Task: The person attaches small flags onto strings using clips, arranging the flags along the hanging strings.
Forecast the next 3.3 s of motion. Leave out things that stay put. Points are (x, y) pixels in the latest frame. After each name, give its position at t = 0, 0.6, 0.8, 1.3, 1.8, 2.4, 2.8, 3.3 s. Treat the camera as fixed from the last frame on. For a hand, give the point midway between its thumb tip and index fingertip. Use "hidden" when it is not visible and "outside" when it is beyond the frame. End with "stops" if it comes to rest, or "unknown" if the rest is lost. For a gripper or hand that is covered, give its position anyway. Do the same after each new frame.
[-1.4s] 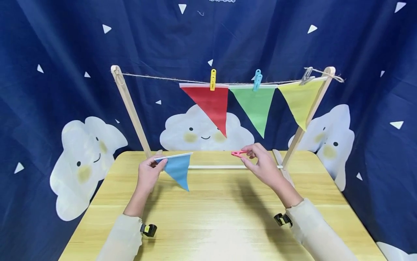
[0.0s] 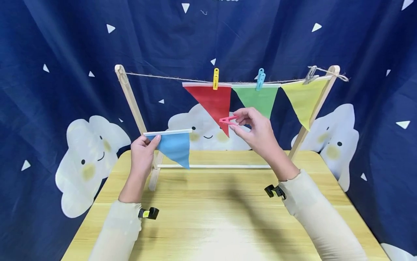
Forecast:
blue triangular flag: (175, 145) (174, 140) (173, 134) (170, 128) (170, 121) (167, 115) (165, 110) (165, 107)
red clothespin: (228, 120) (221, 112) (218, 107) (208, 99) (198, 88) (186, 73) (180, 71) (173, 69)
left hand: (158, 137) (154, 129) (152, 126) (148, 118) (148, 106) (148, 98) (145, 91) (145, 87)
right hand: (231, 121) (223, 111) (220, 106) (209, 98) (198, 85) (186, 69) (178, 64) (169, 62)

